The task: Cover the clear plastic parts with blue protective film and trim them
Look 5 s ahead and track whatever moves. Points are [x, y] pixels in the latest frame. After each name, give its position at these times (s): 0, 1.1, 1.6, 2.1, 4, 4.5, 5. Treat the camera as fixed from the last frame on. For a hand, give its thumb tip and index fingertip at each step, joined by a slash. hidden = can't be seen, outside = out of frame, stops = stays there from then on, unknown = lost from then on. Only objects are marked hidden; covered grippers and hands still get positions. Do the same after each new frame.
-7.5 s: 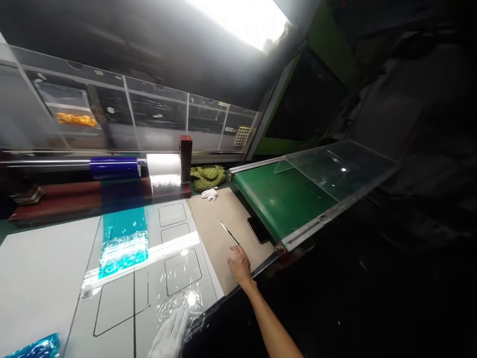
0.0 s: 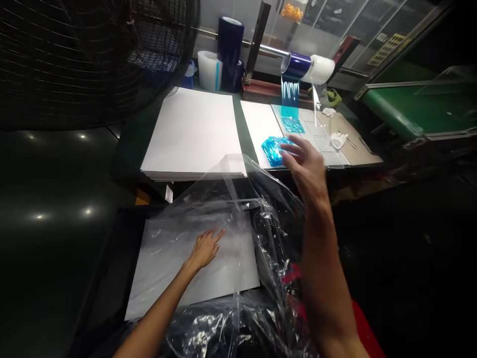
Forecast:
clear plastic bag: [227, 259] [201, 259] [196, 258] [187, 255] [176, 279] [191, 279] [193, 286]
left hand: [214, 246]/[221, 233] [213, 266]/[213, 272] [175, 274]/[177, 250] [200, 277]/[199, 242] [150, 302]/[178, 279] [199, 287]/[195, 278] [174, 280]/[190, 277]
right hand: [279, 164]/[291, 141] [136, 350]/[138, 312] [233, 257]/[224, 240] [168, 195]/[167, 199] [153, 250]/[145, 257] unknown

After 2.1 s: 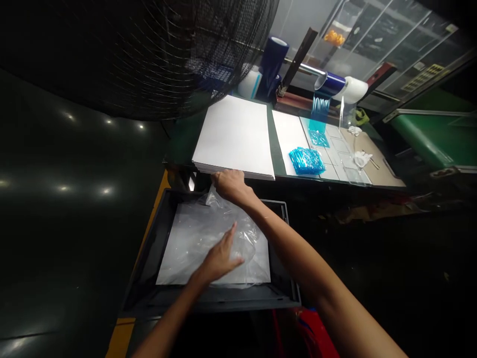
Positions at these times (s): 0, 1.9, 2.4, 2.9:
clear plastic bag: [227, 234] [222, 250] [221, 257] [221, 263]
left hand: [233, 255]/[232, 227] [204, 262]/[220, 251] [232, 262]/[226, 256] [210, 254]/[219, 256]
right hand: [220, 183]/[217, 186] [213, 222]/[208, 226] unknown

